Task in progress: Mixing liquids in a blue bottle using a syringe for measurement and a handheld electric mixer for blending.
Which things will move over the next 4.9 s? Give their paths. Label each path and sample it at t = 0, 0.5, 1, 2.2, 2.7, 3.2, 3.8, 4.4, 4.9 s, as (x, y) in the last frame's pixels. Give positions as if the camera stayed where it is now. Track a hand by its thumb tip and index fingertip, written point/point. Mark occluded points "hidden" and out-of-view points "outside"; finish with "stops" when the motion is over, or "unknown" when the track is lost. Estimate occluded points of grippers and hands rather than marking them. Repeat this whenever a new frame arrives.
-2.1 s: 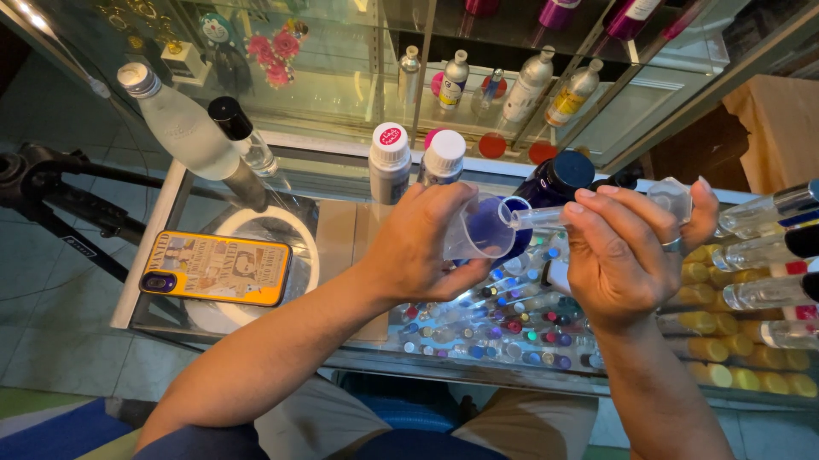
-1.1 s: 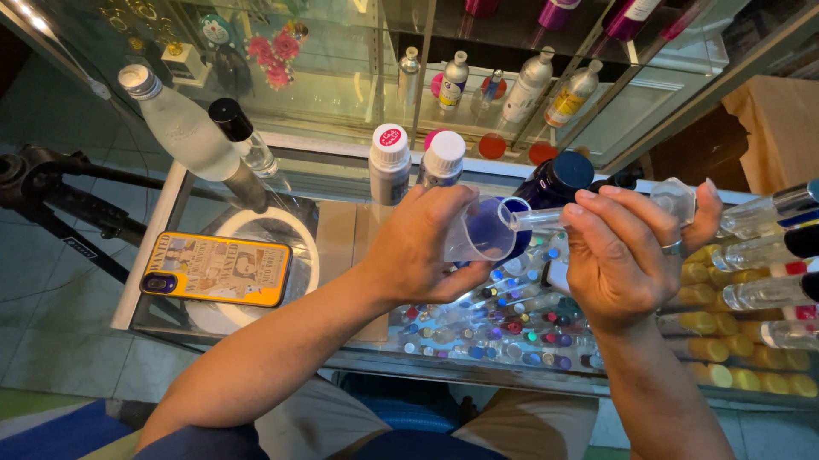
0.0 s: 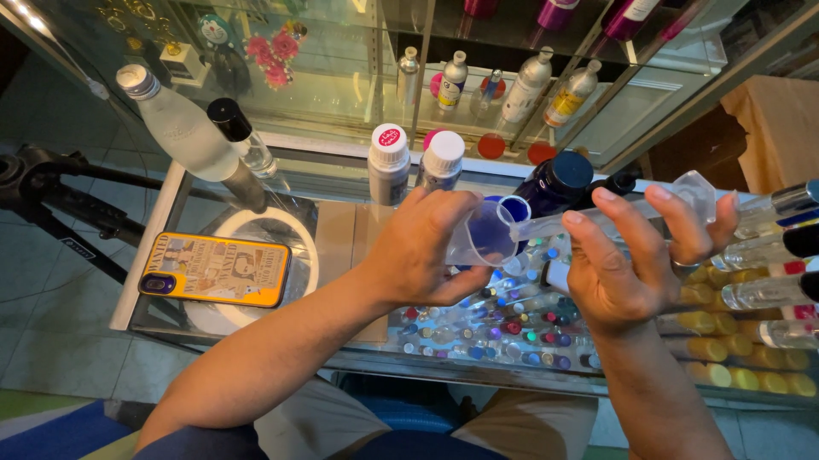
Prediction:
clear plastic measuring cup: (482, 235) (483, 236) (484, 239) (461, 240) (459, 243) (455, 243) (466, 272) (429, 293) (430, 290)
slim clear graduated cylinder: (599, 217) (600, 217) (600, 219) (672, 207) (710, 217) (681, 227) stops
white handheld electric mixer: (558, 275) (558, 275) (558, 275) (558, 275) (558, 275) (558, 275) (587, 316) outside outside
left hand: (490, 262)/(479, 201) (490, 262)/(481, 206) (494, 265)/(483, 205) (491, 272)/(465, 208) (486, 275)/(464, 212) (489, 267)/(457, 208) (501, 298)/(448, 222) (456, 323)/(413, 265) (442, 323)/(421, 274)
right hand: (583, 205)/(563, 220) (588, 202)/(560, 222) (572, 212)/(566, 223) (653, 198)/(748, 159) (671, 228)/(747, 191) (571, 287)/(603, 269) (555, 303)/(572, 276) (782, 423)/outside (745, 367)/outside

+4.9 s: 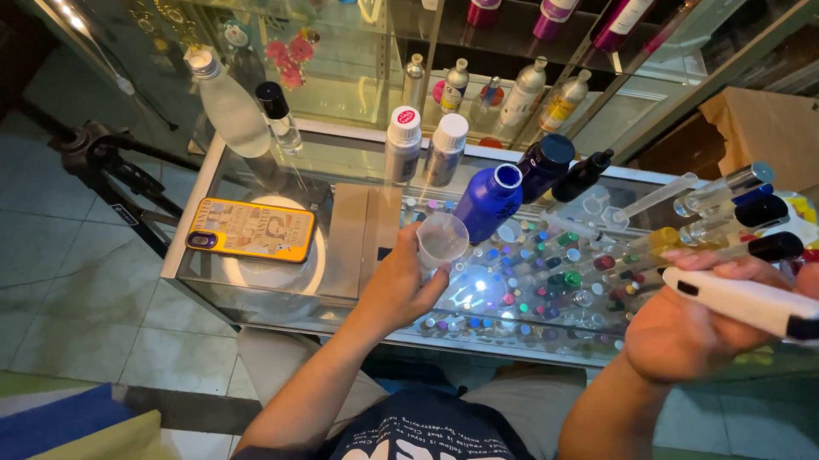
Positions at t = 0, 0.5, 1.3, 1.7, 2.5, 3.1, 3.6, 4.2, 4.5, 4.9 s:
clear plastic measuring cup: (440, 243) (475, 256) (487, 263) stops
white handheld electric mixer: (745, 303) (722, 281) (650, 260) (627, 255) (584, 252) (573, 250) (612, 253) (573, 249) (595, 252) (601, 252)
left hand: (450, 270)/(432, 230) (463, 274)/(462, 230) (458, 280)/(462, 250) (464, 286)/(467, 253) (460, 281)/(468, 248) (459, 285)/(454, 245) (464, 289)/(462, 255) (466, 294)/(465, 259) stops
right hand: (692, 293)/(805, 268) (727, 309)/(768, 289) (660, 284)/(682, 258) (636, 277)/(653, 254) (598, 276)/(608, 248) (583, 275)/(597, 248) (623, 276)/(635, 252) (581, 275)/(598, 252) (607, 276)/(620, 253) (612, 277)/(627, 253)

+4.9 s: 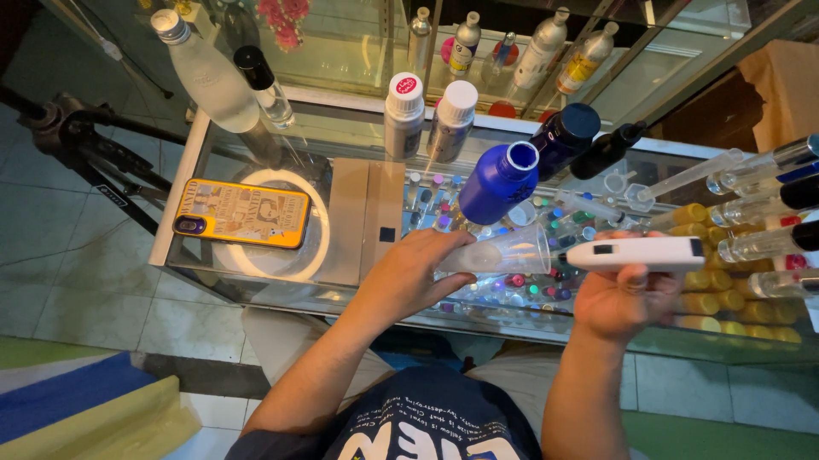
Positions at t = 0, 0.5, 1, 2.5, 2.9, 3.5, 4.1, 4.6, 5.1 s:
white handheld electric mixer: (633, 253) (601, 253) (644, 251) (741, 271) (772, 299) (772, 298) (778, 288) (755, 279) (664, 258)
right hand: (637, 269)/(654, 240) (609, 264)/(623, 236) (648, 264)/(663, 237) (771, 290)/(784, 254) (803, 311)/(814, 290) (805, 301)/(809, 303) outside (789, 302)/outside (671, 264)/(740, 263)

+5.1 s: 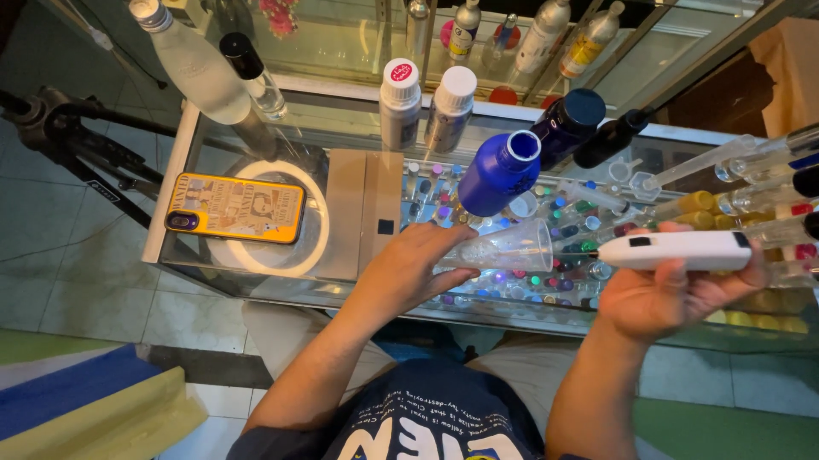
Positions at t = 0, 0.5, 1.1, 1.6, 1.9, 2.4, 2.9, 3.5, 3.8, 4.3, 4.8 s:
white handheld electric mixer: (672, 250) (622, 244) (619, 243) (660, 248) (628, 247) (608, 247) (656, 253) (631, 247) (622, 246) (632, 249) (636, 250)
left hand: (475, 276)/(473, 239) (474, 277)/(473, 241) (475, 276)/(472, 240) (473, 277)/(471, 241) (472, 275)/(473, 244) (472, 275)/(472, 242) (474, 275)/(473, 245) (470, 276)/(470, 229) (470, 276)/(462, 223) stops
right hand: (679, 257)/(752, 256) (632, 250)/(692, 245) (626, 252)/(687, 244) (667, 256)/(734, 252) (636, 252)/(697, 249) (615, 255)/(675, 246) (660, 258)/(728, 257) (638, 254)/(697, 250) (629, 252)/(691, 248) (637, 256)/(702, 253) (642, 256)/(708, 256)

